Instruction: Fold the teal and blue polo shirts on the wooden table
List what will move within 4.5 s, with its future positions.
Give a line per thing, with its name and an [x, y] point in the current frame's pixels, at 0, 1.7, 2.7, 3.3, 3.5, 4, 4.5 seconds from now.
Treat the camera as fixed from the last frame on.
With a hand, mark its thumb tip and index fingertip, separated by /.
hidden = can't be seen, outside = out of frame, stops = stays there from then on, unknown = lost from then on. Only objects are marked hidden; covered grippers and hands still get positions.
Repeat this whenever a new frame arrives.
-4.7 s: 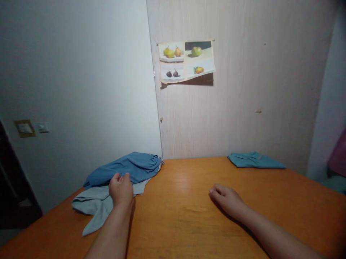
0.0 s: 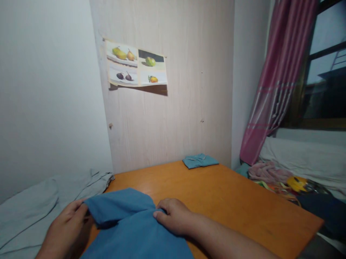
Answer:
blue polo shirt: [132, 227] [146, 246] [153, 249] [170, 238] [175, 231] [167, 236] [173, 237]
left hand: [95, 201]/[97, 203] [129, 217]/[124, 226] [144, 231]/[151, 224] outside/[136, 252] [126, 234]/[123, 234] [134, 207]/[135, 210] [148, 235]/[153, 211]
right hand: [156, 215]/[157, 216] [178, 183]/[179, 182] [165, 193]/[163, 199] [196, 170]/[194, 169] [202, 170]/[201, 170] [166, 198]/[165, 181] [173, 181]/[169, 181]

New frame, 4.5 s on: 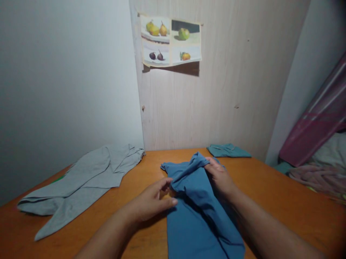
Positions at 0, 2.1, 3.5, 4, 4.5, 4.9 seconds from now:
blue polo shirt: [199, 209] [170, 192] [176, 182] [175, 182] [180, 184] [175, 186]
left hand: [179, 201]/[181, 184] [126, 167]/[134, 164] [131, 175]/[125, 168] [132, 173]/[134, 171] [143, 173]/[141, 176] [148, 168]/[147, 170]
right hand: [202, 163]/[197, 162] [202, 166]/[205, 169] [203, 166]/[203, 162] [195, 172]/[196, 172] [207, 169]/[207, 173] [188, 180]/[187, 168]

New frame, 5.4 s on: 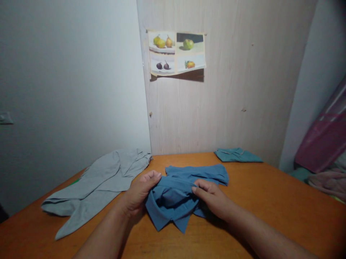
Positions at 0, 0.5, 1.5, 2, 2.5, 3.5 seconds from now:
blue polo shirt: [183, 193] [186, 194] [184, 199] [155, 225] [153, 237] [159, 226]
left hand: [162, 176]/[160, 182] [157, 169]/[156, 178] [153, 195]/[153, 190] unknown
right hand: [192, 188]/[194, 198] [200, 174]/[197, 184] [198, 180]/[195, 171] [184, 256]/outside [190, 211]/[186, 205] [210, 164]/[210, 167]

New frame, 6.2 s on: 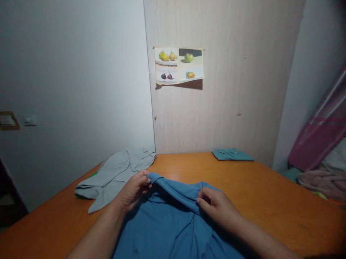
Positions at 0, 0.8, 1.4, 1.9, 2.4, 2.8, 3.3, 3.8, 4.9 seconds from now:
blue polo shirt: [170, 223] [168, 231] [173, 218] [178, 218] [170, 219] [169, 223] [179, 228] [172, 214] [232, 212]
left hand: [151, 182]/[150, 179] [154, 187]/[147, 192] [158, 172]/[153, 178] [170, 163]/[165, 168] [165, 170]/[164, 172] [140, 196]/[135, 198] [148, 225]/[151, 219] [129, 159]/[130, 159] [138, 100]/[107, 61]
right hand: [199, 201]/[200, 203] [193, 210]/[191, 205] [201, 177]/[201, 181] [203, 175]/[203, 176] [182, 172]/[183, 178] [190, 163]/[190, 167] [201, 176]/[203, 180] [206, 147]/[206, 150] unknown

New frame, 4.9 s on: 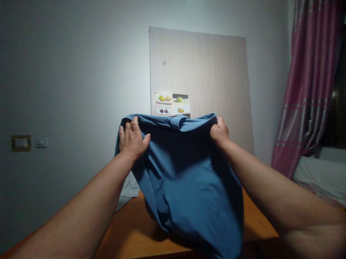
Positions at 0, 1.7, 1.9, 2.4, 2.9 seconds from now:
blue polo shirt: [187, 180] [174, 177] [174, 189] [179, 208] [179, 208]
left hand: [149, 135]/[136, 117] [153, 162]/[143, 151] [155, 177]/[149, 170] [156, 200]/[150, 195] unknown

